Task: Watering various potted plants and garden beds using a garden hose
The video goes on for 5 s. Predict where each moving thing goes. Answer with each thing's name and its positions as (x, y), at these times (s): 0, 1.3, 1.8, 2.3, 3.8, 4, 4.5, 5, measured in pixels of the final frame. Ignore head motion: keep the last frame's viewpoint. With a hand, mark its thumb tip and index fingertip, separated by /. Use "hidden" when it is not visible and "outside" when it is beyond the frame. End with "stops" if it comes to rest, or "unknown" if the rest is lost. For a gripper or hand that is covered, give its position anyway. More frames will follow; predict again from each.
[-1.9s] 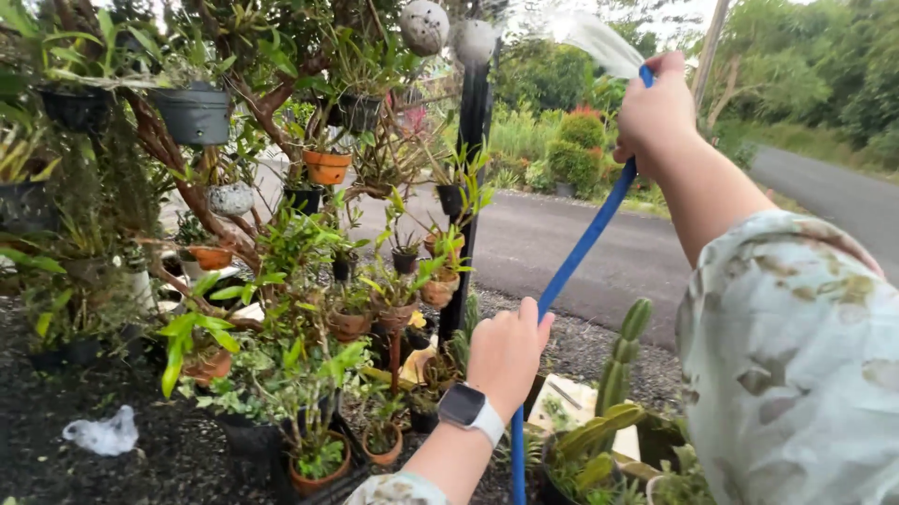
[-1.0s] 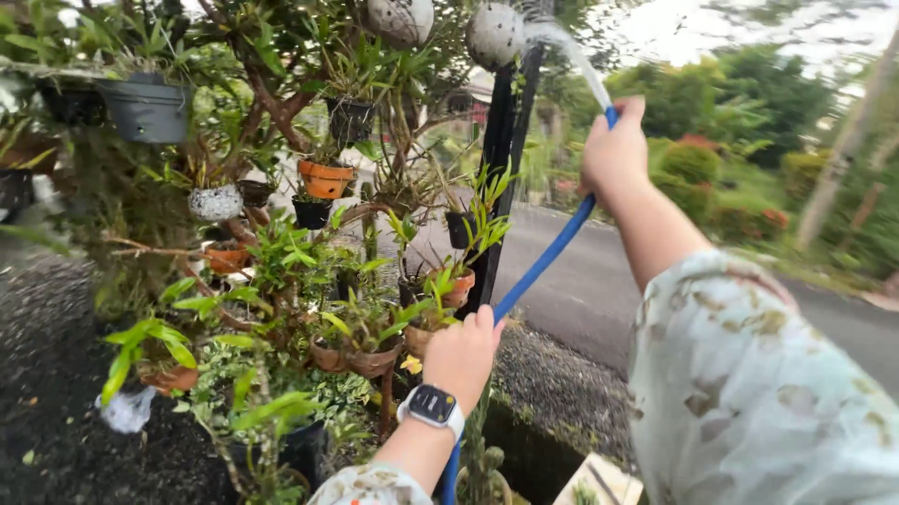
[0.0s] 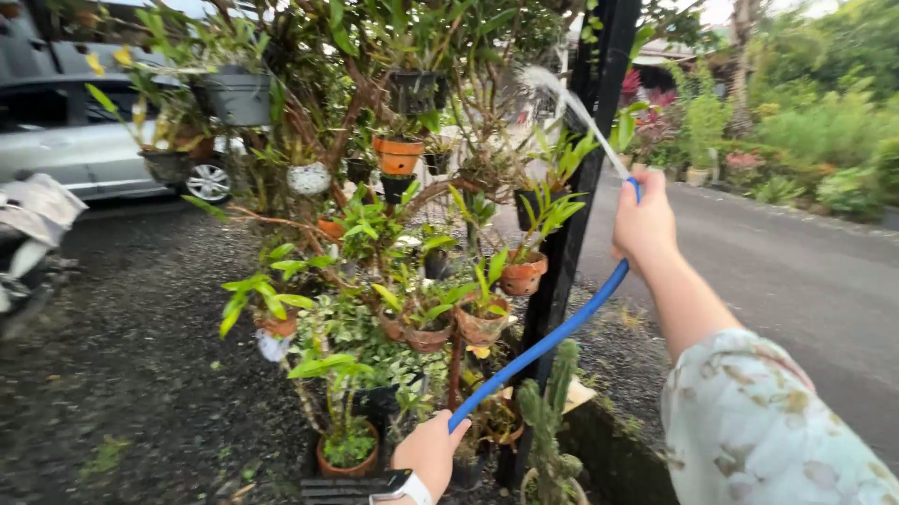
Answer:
blue garden hose: (541, 348) (136, 178) (173, 197) (181, 191) outside outside outside outside
left hand: (467, 421)/(450, 441) outside (10, 246)/outside outside outside outside outside outside
right hand: (626, 187)/(625, 185) (353, 122)/(341, 124) (364, 135)/(353, 132) (379, 115)/(374, 115) (221, 112)/(218, 115) (186, 126)/(191, 135) (149, 119)/(122, 120) (138, 171)/(114, 177)

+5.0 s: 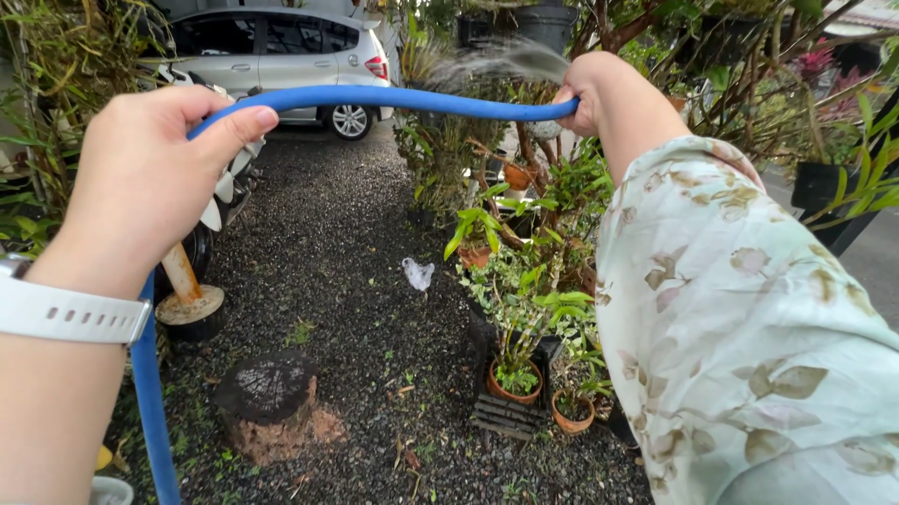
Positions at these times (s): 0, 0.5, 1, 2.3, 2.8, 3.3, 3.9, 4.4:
blue garden hose: (379, 95) (475, 111) (529, 129) (602, 202) (697, 226) (853, 191) outside outside
left hand: (269, 114)/(246, 154) (389, 125)/(375, 144) (456, 139)/(431, 168) (532, 209)/(525, 230) (652, 232)/(640, 250) (834, 205)/(809, 225) outside (889, 119)/(851, 142)
right hand: (577, 91)/(559, 94) (670, 110)/(650, 113) (732, 131)/(709, 134) (791, 179)/(784, 180) (892, 205)/(880, 202) outside outside outside

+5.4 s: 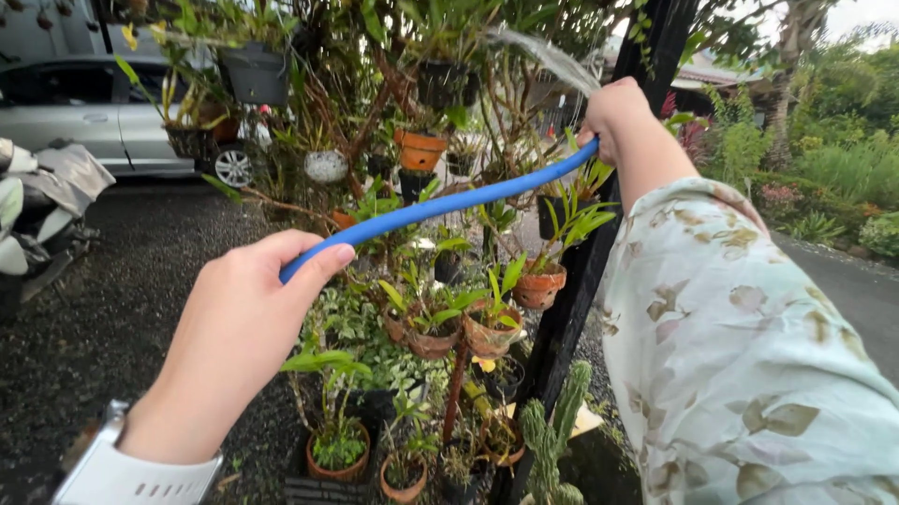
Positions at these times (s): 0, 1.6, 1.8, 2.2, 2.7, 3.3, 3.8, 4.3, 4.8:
blue garden hose: (442, 205) (362, 275) (329, 281) (316, 287) (319, 292) (330, 307) (287, 300) (244, 297) (212, 308)
left hand: (342, 254)/(347, 268) (222, 296)/(233, 307) (191, 296)/(199, 304) (179, 312)/(194, 314) (185, 316)/(203, 318) (185, 330)/(210, 330) (133, 327)/(152, 326) (83, 332)/(102, 330) (37, 340)/(56, 341)
right hand: (612, 113)/(596, 99) (539, 233)/(539, 240) (523, 257)/(514, 256) (516, 253)/(517, 244) (524, 249)/(528, 242) (524, 262)/(519, 260) (472, 252)/(467, 244) (431, 236)/(429, 231) (398, 278)/(393, 272)

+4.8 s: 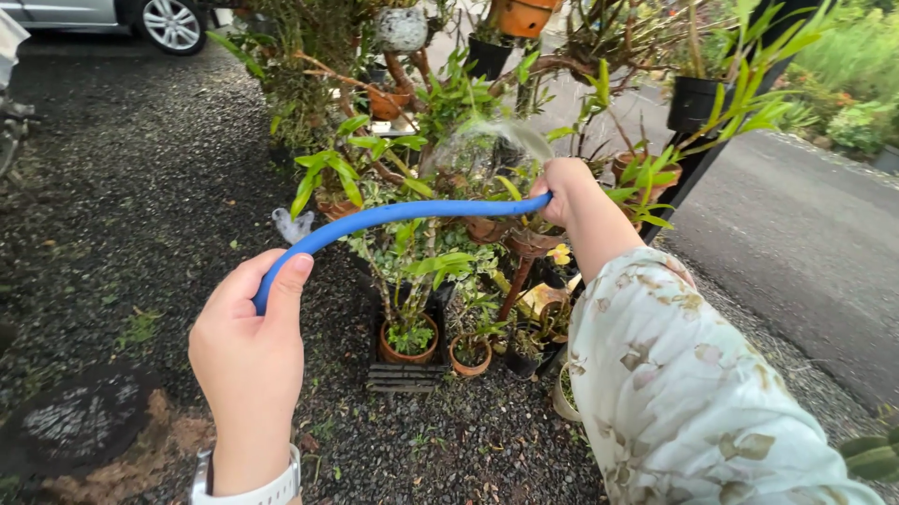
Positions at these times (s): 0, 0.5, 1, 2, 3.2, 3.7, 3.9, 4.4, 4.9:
blue garden hose: (396, 212) (363, 216) (309, 214) (227, 329) (367, 306) (525, 290) (591, 277) (637, 265) (610, 292)
left hand: (298, 260)/(295, 259) (257, 275)/(255, 272) (180, 296)/(171, 290) (92, 388)/(74, 386) (280, 329)/(267, 321) (452, 318)/(448, 305) (509, 310)/(502, 292) (536, 319)/(535, 302) (525, 332)/(524, 315)
right hand: (554, 175)/(543, 167) (522, 170)/(513, 166) (493, 131)/(486, 129) (436, 298)/(432, 289) (551, 300)/(547, 295) (703, 249)/(706, 245) (786, 203)/(795, 195) (873, 165)/(868, 139) (793, 217)/(792, 202)

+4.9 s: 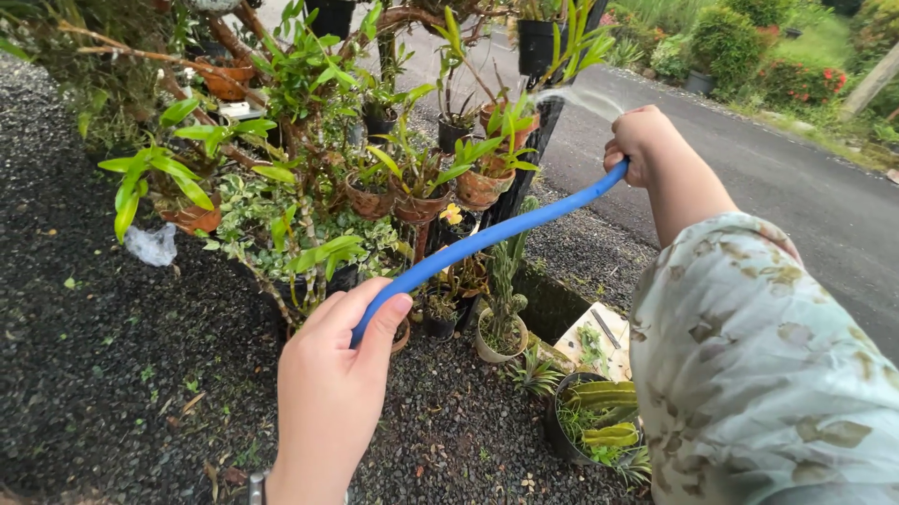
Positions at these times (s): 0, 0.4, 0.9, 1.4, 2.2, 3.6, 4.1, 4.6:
blue garden hose: (485, 238) (434, 241) (387, 255) (336, 267) (268, 304) (489, 303) (473, 292) (504, 292)
left hand: (398, 301)/(399, 283) (345, 296)/(340, 281) (290, 312)/(291, 301) (231, 338)/(231, 323) (166, 362)/(158, 353) (511, 314)/(494, 304) (461, 312)/(443, 313) (525, 300)/(508, 295)
right hand: (624, 138)/(621, 124) (567, 182)/(563, 183) (512, 191)/(505, 191) (470, 183)/(461, 184) (422, 232)/(423, 226) (536, 246)/(530, 241) (538, 241)/(530, 238) (549, 245)/(539, 250)

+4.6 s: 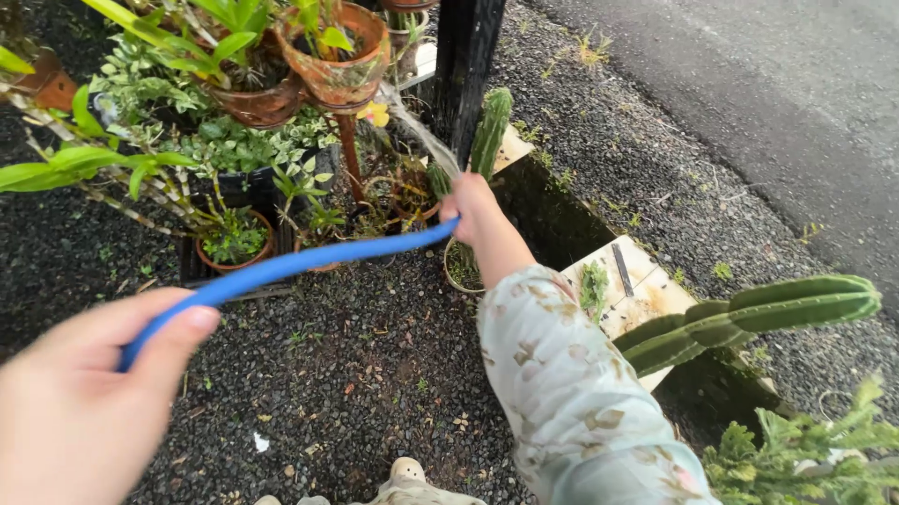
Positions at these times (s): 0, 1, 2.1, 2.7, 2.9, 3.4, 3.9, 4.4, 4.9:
blue garden hose: (288, 264) (280, 345) (220, 399) (214, 382) (199, 386) (295, 376) (393, 355) (414, 378) (370, 372)
left hand: (200, 313)/(191, 296) (156, 399)/(174, 387) outside/(34, 460) outside outside (113, 488)/(137, 446) (264, 456)/(268, 420) (346, 438)/(346, 417) (298, 378)/(308, 374)
right hand: (456, 178)/(446, 183) (418, 302)/(413, 299) (411, 368)/(411, 379) (466, 350)/(458, 334) (468, 327)/(459, 322) (501, 346)/(490, 334) (584, 269)/(571, 261) (550, 341)/(550, 341) (495, 390)/(488, 384)

